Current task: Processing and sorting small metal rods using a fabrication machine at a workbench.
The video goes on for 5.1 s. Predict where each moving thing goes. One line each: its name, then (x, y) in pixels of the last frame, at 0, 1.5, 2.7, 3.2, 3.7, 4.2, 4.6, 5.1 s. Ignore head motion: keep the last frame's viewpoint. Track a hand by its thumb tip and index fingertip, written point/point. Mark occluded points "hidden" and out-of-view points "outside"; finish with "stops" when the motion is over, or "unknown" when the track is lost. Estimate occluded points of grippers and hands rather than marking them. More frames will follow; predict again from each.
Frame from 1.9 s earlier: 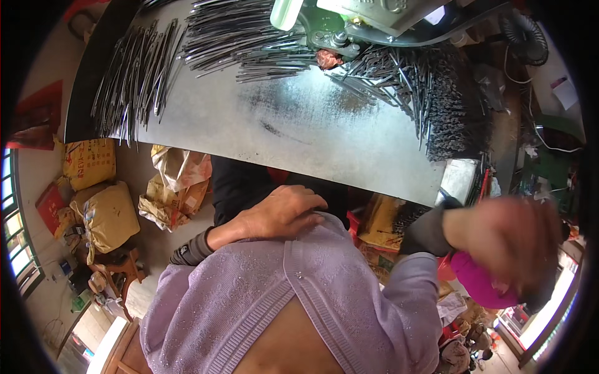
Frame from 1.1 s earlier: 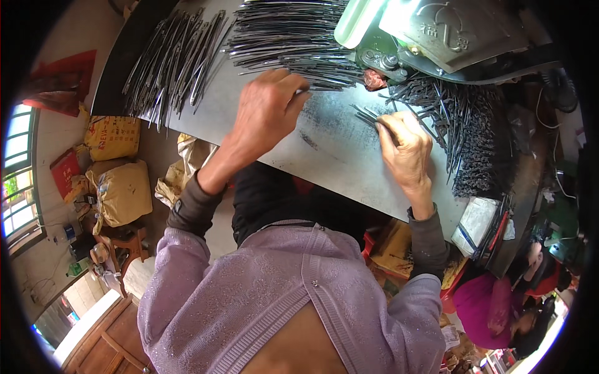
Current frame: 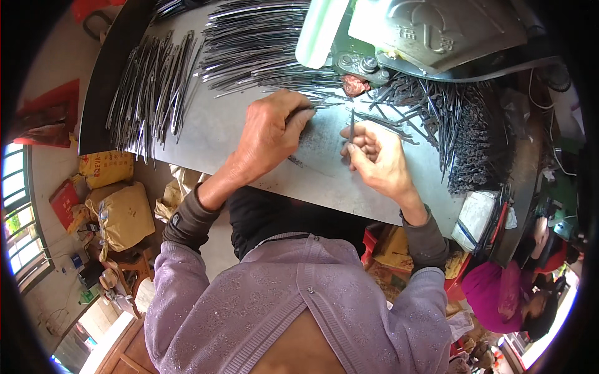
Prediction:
short metal link rod: (352, 136) (362, 114) (455, 123) (455, 123) (455, 123) (375, 78) (365, 126) (341, 157)
medium metal strut: (307, 108) (335, 90) (440, 109) (440, 109) (440, 109) (344, 71) (344, 115) (360, 140)
left hand: (307, 113)/(307, 105) (337, 89)/(347, 78) (319, 331)/(444, 242) (311, 351)/(395, 313) unknown
right hand: (353, 144)/(346, 136) (355, 107)/(352, 99) unknown

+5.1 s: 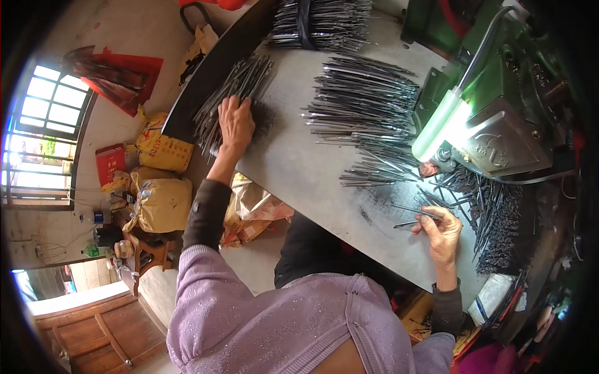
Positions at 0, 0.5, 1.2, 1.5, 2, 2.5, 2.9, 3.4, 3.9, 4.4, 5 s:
short metal link rod: (414, 223) (415, 222) (414, 213) (418, 215) (424, 215) (419, 218) (418, 217) (428, 215) (427, 215) (426, 213) (426, 186)
medium metal strut: (416, 211) (413, 224) (417, 227) (417, 223) (419, 221) (411, 225) (413, 226) (418, 222) (417, 221) (418, 219) (425, 199)
long metal umbrella rib: hidden hidden hidden hidden hidden hidden hidden hidden hidden (352, 134) (383, 168)
bunch of long metal ribs: (370, 71) (370, 71) (367, 80) (362, 89) (357, 112) (361, 110) (361, 115) (361, 115) hidden hidden hidden
left hand: (248, 111)/(251, 101) (338, 83)/(335, 77) (416, 83)/(388, 83) (416, 94)/(389, 91) (384, 125)/(393, 114) (396, 119)/(398, 97) (404, 89)/(401, 83) (364, 18)/(366, 12) (379, 133)/(382, 125) (382, 135)/(382, 129) (408, 172)/(414, 165)
right hand: (422, 218)/(423, 211) (415, 223)/(415, 221) (419, 225)/(420, 222) (420, 223)/(421, 219) (422, 224)/(425, 217) (417, 228)/(418, 220) (416, 229)/(418, 222) (420, 226)/(424, 219) (421, 224)/(425, 219) (421, 223)/(425, 218) (420, 197)/(418, 198)

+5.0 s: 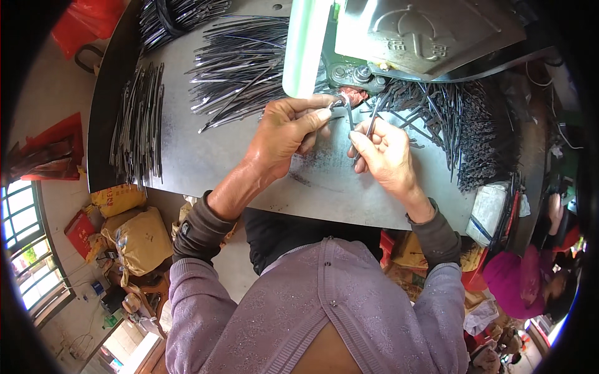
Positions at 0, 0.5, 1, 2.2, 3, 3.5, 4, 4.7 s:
short metal link rod: (351, 123) (354, 117) (354, 116) (370, 92) (370, 94) (368, 92) hidden hidden
medium metal strut: (368, 133) (368, 129) (368, 124) (381, 105) (385, 113) (383, 111) (384, 116) (362, 116)
long metal umbrella rib: (295, 122) (301, 122) (302, 121) (320, 105) (352, 135) (352, 135) (347, 137) (319, 129)
left hand: (326, 113)/(334, 102) (332, 111)/(339, 100) (335, 107)/(343, 98) (359, 75)/(361, 69) (362, 73)/(358, 81) (361, 75)/(359, 81) (358, 99)/(352, 113) (315, 120)/(323, 134)
right hand: (355, 135)/(355, 136) (355, 129)/(354, 131) (355, 126)/(354, 128) (372, 96)/(367, 100) (368, 107)/(364, 116) (369, 104)/(364, 113) (381, 112)/(374, 114) (386, 103)/(371, 107)

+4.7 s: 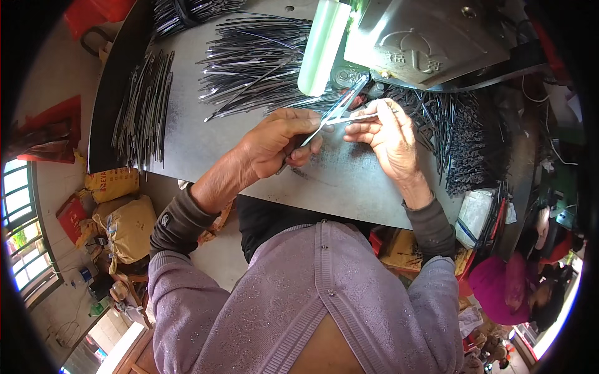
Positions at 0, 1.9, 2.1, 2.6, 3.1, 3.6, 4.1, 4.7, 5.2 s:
long metal umbrella rib: (320, 126) (362, 88) (360, 88) (376, 88) (354, 160) (334, 141) (324, 142) (332, 134) (331, 131)
thin metal wire: hidden hidden hidden hidden (480, 145) (394, 129) (384, 157) (387, 152) (386, 148)
left hand: (318, 117)/(323, 130) (326, 68)/(330, 72) (327, 68)/(331, 73) (317, 68)/(324, 69) (328, 116)/(332, 124) (345, 106)/(346, 107) (355, 103)/(354, 91) (361, 96)/(362, 83) (365, 92)/(366, 80)
right hand: (384, 106)/(370, 110) (420, 91)/(400, 82) (421, 93)/(399, 83) (434, 128)/(414, 126) (482, 134)/(483, 130) (375, 114)/(370, 108) (368, 101)/(363, 102) (376, 93)/(369, 94) (377, 92)/(370, 92)

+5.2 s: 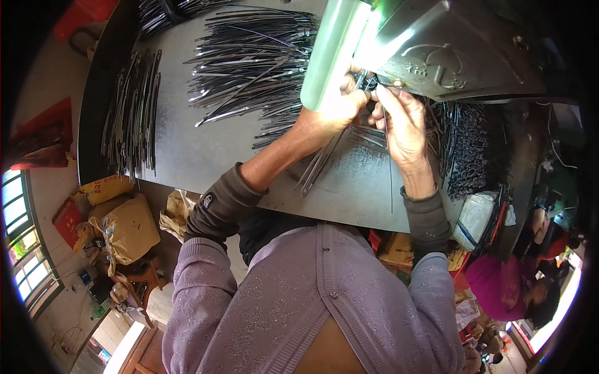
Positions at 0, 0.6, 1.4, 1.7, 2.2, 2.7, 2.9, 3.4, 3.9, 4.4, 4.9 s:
long metal umbrella rib: (332, 138) (326, 141) (350, 136) (353, 131) (353, 139) (222, 136) (159, 122) (159, 131) hidden hidden hidden
thin metal wire: (389, 153) (382, 155) (372, 156) (375, 151) (386, 155) hidden hidden hidden hidden hidden hidden
short metal link rod: hidden hidden hidden hidden hidden (367, 148) (371, 131) (376, 130) (355, 131) (364, 124) (366, 126)
medium metal strut: hidden hidden hidden hidden hidden hidden hidden (294, 138) (327, 110) (336, 106) (337, 105)
left hand: (368, 94)/(369, 79) (363, 90)/(368, 78) (381, 84)/(379, 83) (374, 88)/(370, 84) (380, 88)/(374, 87) (244, 72)/(237, 60) (200, 106)/(191, 86) (293, 148)/(303, 138) (341, 107)/(340, 98) (350, 102)/(349, 97) (347, 103)/(349, 94)
right hand: (381, 93)/(374, 92) (379, 93)/(371, 110) (369, 109)/(366, 133) (369, 109)/(369, 132) (378, 107)/(375, 136) (374, 150)/(377, 142) (379, 141)/(381, 137) (382, 140)/(384, 130) (354, 139)/(350, 134) (361, 123)/(358, 120) (361, 122)/(358, 121)

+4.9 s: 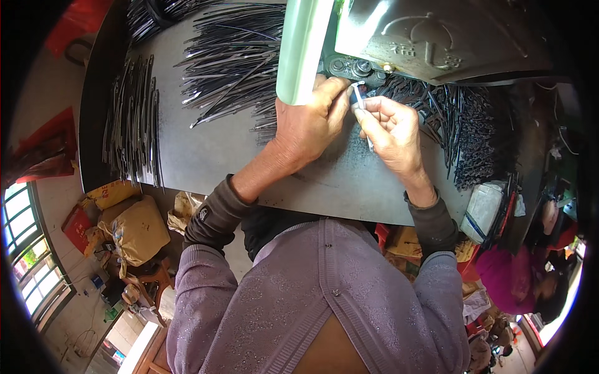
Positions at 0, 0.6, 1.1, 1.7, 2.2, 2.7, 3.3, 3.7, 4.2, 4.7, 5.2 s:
short metal link rod: (363, 116) (363, 116) (370, 111) (378, 106) (333, 133) (367, 182) (362, 111) (359, 109) (372, 91) stops
medium metal strut: (331, 96) (329, 96) (341, 89) (344, 82) (331, 140) (373, 183) (375, 116) (370, 113) (379, 99) (380, 99) (380, 106)
long metal umbrella rib: hidden hidden hidden hidden (245, 79) (273, 104) (304, 113) (306, 112) (319, 96) (319, 93) (353, 136)
left hand: (342, 93)/(343, 84) (343, 92)/(342, 85) (351, 85)/(353, 78) (352, 79)/(355, 69) (278, 62)/(272, 55) (322, 89)/(340, 74) (346, 98)/(350, 93) (344, 97)/(344, 91) (361, 72)/(366, 63) (358, 78)/(359, 82) (360, 70)/(357, 70)
right hand: (358, 112)/(355, 112) (357, 111)/(353, 111) (365, 100)/(360, 99) (372, 87)/(368, 89) (332, 124)/(324, 134) (376, 181)/(376, 178) (365, 120)/(366, 124) (360, 118)/(362, 124) (371, 90)/(369, 94) (375, 87)/(368, 88) (368, 104)/(364, 109)

